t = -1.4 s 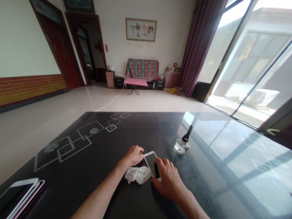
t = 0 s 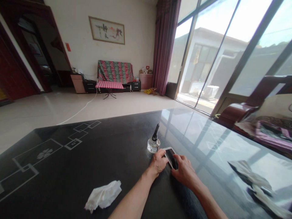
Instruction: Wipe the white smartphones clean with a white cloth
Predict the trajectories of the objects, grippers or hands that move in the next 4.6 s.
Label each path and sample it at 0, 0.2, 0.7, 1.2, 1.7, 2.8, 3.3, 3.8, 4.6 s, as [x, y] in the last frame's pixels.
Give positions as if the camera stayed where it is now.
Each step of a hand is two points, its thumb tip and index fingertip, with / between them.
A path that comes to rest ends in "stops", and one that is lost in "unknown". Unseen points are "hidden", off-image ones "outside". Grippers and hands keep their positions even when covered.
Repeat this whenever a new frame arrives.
white smartphone: [172, 158] [172, 159] [171, 163] [177, 161] [170, 157] [170, 170] stops
clear spray bottle with black trigger: [154, 142] [154, 142] [153, 142] [147, 137] stops
left hand: [167, 160]/[171, 157] [167, 161]/[171, 156] [161, 154]/[164, 152] [156, 155]/[156, 144] [152, 158]/[152, 149] [87, 182]/[98, 169] outside outside outside/[38, 213]
right hand: [176, 169]/[173, 156] [175, 170]/[173, 156] [164, 154]/[158, 142] [162, 155]/[159, 141] [170, 161]/[171, 148] [108, 190]/[107, 179] [89, 198]/[70, 189] outside [86, 198]/[75, 184]

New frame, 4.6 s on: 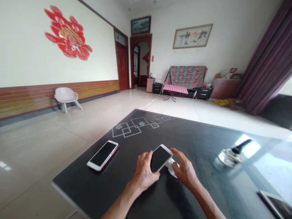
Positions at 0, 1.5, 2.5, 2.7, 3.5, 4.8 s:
white smartphone: [158, 159] [173, 154] [175, 159] stops
white cloth: [172, 167] [177, 166] [182, 154] [183, 158] [181, 156] [178, 155]
left hand: [156, 172]/[152, 151] [167, 163]/[168, 146] [185, 149]/[185, 149] [184, 151]/[185, 154] [183, 147]/[183, 154] [176, 146]/[178, 148]
right hand: [176, 162]/[169, 149] [185, 168]/[181, 166] [193, 154]/[190, 149] [192, 153]/[186, 151] [190, 156]/[186, 155] [191, 154]/[187, 158]

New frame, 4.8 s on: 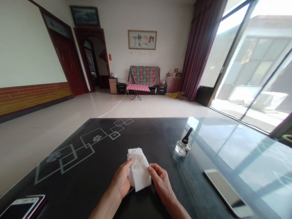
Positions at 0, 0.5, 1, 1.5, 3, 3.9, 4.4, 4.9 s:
white cloth: [139, 168] [139, 169] [143, 169] [137, 155] [131, 149] [132, 150] [134, 150] [135, 151]
clear spray bottle with black trigger: [183, 145] [183, 145] [183, 145] [176, 144] [151, 165] [150, 168] [149, 167] [153, 165]
left hand: [135, 159]/[138, 159] [135, 160]/[137, 159] [138, 159]/[141, 159] [132, 146]/[137, 146] [125, 142]/[130, 142] [126, 143]/[131, 143] [128, 143]/[133, 143] [129, 143]/[136, 143]
right hand: [148, 166]/[147, 171] [182, 145]/[192, 140] [179, 137]/[190, 129] [174, 136]/[176, 129] [143, 157]/[141, 157] [142, 160]/[138, 159] [142, 160]/[140, 161] [145, 155]/[143, 155]

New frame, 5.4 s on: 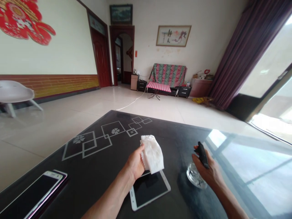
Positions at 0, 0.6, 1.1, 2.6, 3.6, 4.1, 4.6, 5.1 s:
white smartphone: [150, 189] [150, 189] [150, 189] [150, 189] [148, 188] [154, 184] [150, 185] [152, 183]
white cloth: [152, 154] [153, 154] [156, 161] [152, 168] [170, 164] [165, 170] [157, 177] [142, 188]
clear spray bottle with black trigger: [198, 170] [206, 169] stops
left hand: [145, 144]/[151, 145] [145, 145]/[151, 145] [149, 150]/[153, 151] [150, 164]/[149, 164] [144, 199]/[142, 168] [143, 204]/[145, 170] [137, 204]/[141, 165] [136, 200]/[141, 164]
right hand: [194, 154]/[195, 146] [200, 161]/[210, 149] [199, 175]/[194, 166] [157, 175]/[154, 162] [173, 165]/[171, 159] [170, 177]/[165, 165] [161, 184]/[155, 173] [148, 197]/[138, 189]

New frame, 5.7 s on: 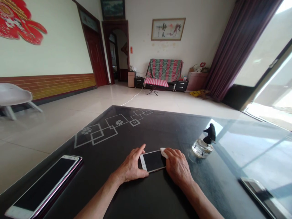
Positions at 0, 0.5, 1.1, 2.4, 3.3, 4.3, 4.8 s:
white cloth: [164, 153] [157, 157] [148, 162] [156, 168] [169, 160] [170, 163] [167, 156]
left hand: [145, 174]/[147, 145] [145, 171]/[148, 144] [142, 170]/[146, 143] [143, 171]/[149, 146] [139, 168]/[149, 146] stops
right hand: [169, 157]/[162, 151] [161, 162]/[154, 155] [154, 167]/[144, 164] [164, 176]/[151, 168] [174, 163]/[168, 159] [175, 162]/[170, 164] [173, 161]/[166, 154]

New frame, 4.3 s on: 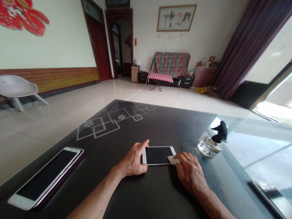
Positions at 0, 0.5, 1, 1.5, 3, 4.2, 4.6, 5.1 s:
white cloth: [173, 160] [171, 153] [173, 151] [158, 151] [157, 151] [161, 148] [149, 151] [147, 151]
right hand: [179, 160]/[174, 162] [177, 158]/[170, 151] [178, 156]/[172, 150] [163, 156]/[156, 150] [163, 156]/[155, 151] [164, 151]/[161, 152] [155, 156]/[147, 152] [151, 154]/[144, 151]

